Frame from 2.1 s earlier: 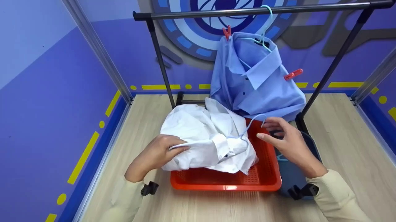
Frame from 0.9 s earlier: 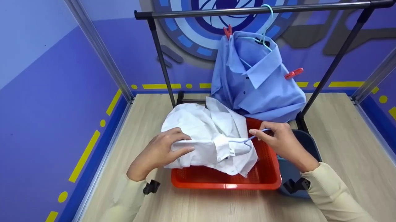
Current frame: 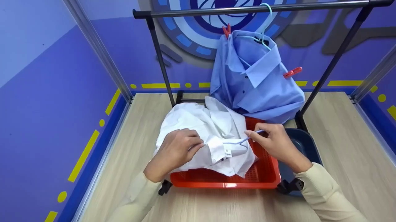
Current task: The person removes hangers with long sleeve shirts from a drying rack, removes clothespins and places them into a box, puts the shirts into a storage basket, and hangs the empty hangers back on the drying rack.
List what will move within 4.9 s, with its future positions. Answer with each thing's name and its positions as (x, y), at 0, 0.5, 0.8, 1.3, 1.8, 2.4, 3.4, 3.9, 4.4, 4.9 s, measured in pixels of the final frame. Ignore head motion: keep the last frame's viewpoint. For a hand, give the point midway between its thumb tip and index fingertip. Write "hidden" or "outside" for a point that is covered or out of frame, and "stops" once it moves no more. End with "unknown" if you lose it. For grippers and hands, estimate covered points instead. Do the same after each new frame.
white long-sleeve shirt: (207, 137) (206, 133) (206, 132) (203, 130) (202, 130) (200, 131) (204, 137) (200, 142) (197, 142) (197, 144)
light blue wire hanger: (233, 143) (234, 140) (235, 138) (234, 135) (235, 133) (234, 136) (226, 135) (233, 130) (249, 122) (246, 121)
left hand: (206, 147) (202, 141) (199, 138) (190, 134) (184, 130) (187, 130) (202, 140) (193, 143) (187, 148) (186, 122)
right hand: (252, 139) (261, 136) (267, 137) (273, 137) (278, 139) (276, 140) (274, 143) (284, 141) (302, 137) (301, 133)

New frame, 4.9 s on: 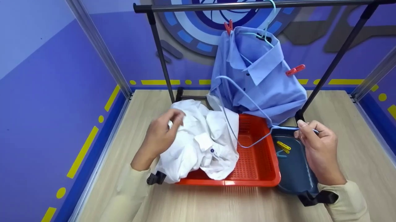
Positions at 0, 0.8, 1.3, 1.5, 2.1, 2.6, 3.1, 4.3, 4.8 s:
light blue wire hanger: (247, 118) (228, 138) (228, 143) (226, 144) (224, 140) (210, 122) (188, 96) (174, 58) (181, 58)
left hand: (187, 120) (203, 137) (195, 153) (190, 154) (183, 150) (166, 140) (153, 125) (154, 95) (162, 91)
right hand: (303, 132) (271, 141) (269, 141) (264, 142) (263, 138) (267, 139) (270, 142) (268, 158) (267, 158)

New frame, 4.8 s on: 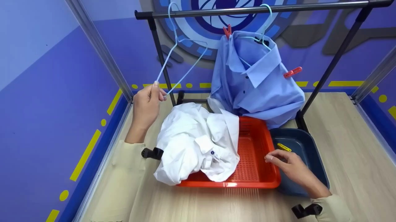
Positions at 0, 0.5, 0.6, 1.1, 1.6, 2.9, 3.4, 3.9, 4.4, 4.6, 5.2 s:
white long-sleeve shirt: (197, 143) (197, 143) (197, 143) (197, 143) (197, 143) (201, 138) (205, 137) (204, 136) (204, 137) (205, 136) (202, 137)
left hand: (163, 94) (165, 95) (167, 96) (166, 107) (187, 139) (208, 142) (206, 125) (206, 117) (210, 126) (212, 127) (219, 136)
right hand: (268, 159) (267, 159) (267, 159) (263, 158) (256, 155) (244, 161) (231, 164) (225, 159) (239, 146) (238, 147) (235, 148)

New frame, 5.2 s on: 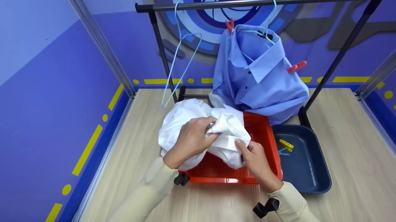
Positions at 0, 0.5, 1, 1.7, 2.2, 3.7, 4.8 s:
white long-sleeve shirt: (203, 133) (201, 132) (202, 134) (201, 130) (198, 127) (208, 118) (225, 133)
left hand: (221, 132) (226, 132) (229, 135) (218, 134) (207, 126) (239, 117) (273, 159)
right hand: (237, 144) (235, 141) (236, 140) (232, 144) (261, 145) (269, 149) unknown

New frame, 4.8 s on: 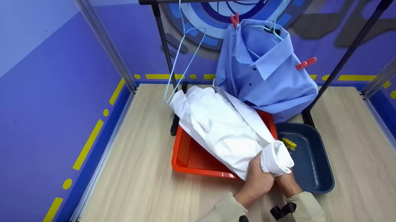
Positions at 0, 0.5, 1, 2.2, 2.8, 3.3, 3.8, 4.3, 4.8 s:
white long-sleeve shirt: (228, 131) (241, 139) (231, 135) (215, 119) (216, 118) (216, 124) (215, 124) (212, 122) (208, 119)
left hand: (276, 158) (291, 170) (270, 150) (246, 112) (226, 104) (208, 109) (202, 103) (234, 127) (237, 126)

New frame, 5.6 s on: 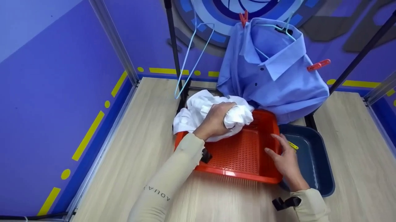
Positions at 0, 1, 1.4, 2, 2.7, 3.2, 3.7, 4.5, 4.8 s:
white long-sleeve shirt: (212, 116) (274, 144) (255, 138) (216, 136) (219, 141) (223, 141) (214, 138) (209, 136) (209, 135)
left hand: (240, 120) (289, 144) (263, 123) (209, 107) (210, 133) (215, 133) (249, 164) (222, 162) (232, 161)

